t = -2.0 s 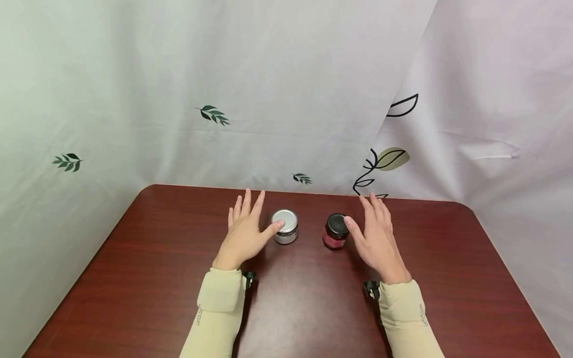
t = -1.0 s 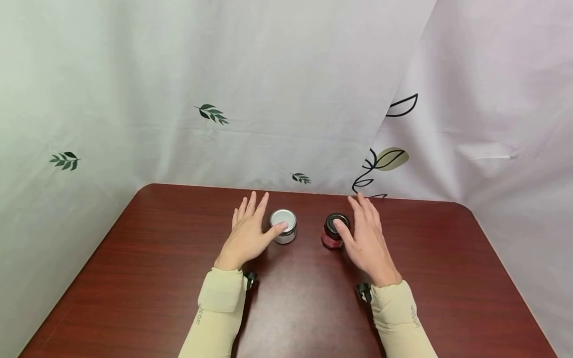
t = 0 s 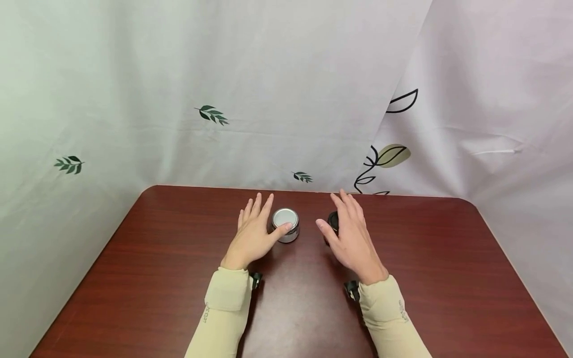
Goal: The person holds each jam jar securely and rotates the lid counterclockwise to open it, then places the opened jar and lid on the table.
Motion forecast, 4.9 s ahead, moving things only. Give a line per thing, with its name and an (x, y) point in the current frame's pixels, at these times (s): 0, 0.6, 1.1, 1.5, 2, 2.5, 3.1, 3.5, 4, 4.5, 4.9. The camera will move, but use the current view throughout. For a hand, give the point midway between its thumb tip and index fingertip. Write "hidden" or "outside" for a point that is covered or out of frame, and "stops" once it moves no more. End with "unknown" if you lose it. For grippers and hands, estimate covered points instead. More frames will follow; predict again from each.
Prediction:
right hand: (323, 208) (305, 210) (297, 211) (291, 213) (285, 216) (282, 217) stops

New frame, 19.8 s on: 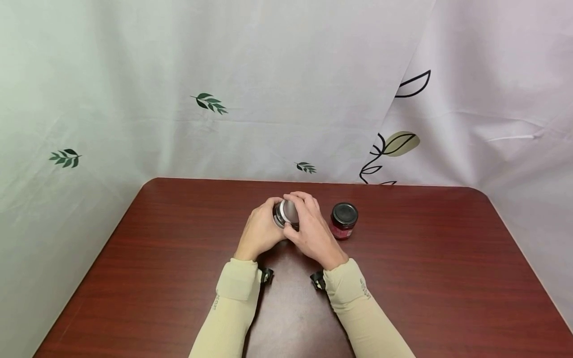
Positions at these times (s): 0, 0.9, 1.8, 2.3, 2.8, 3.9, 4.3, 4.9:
glass jar of dark jam: (283, 216) (282, 215) (280, 214) (279, 213) (278, 212) (275, 211) stops
left hand: (283, 214) (283, 214) (281, 213) (280, 213) (279, 212) (273, 211) stops

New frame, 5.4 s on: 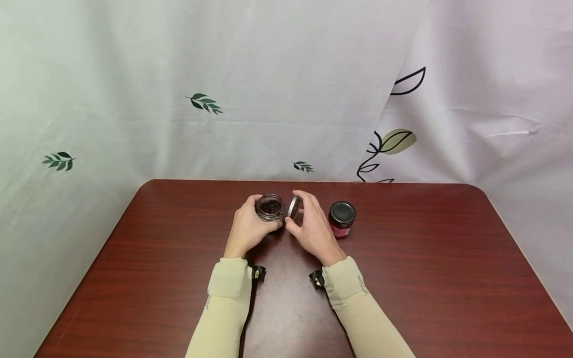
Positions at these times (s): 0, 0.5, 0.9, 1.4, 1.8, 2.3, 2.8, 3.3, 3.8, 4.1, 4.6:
right hand: (286, 206) (287, 207) (287, 208) (288, 209) (288, 210) (289, 212) (290, 212) (291, 213) stops

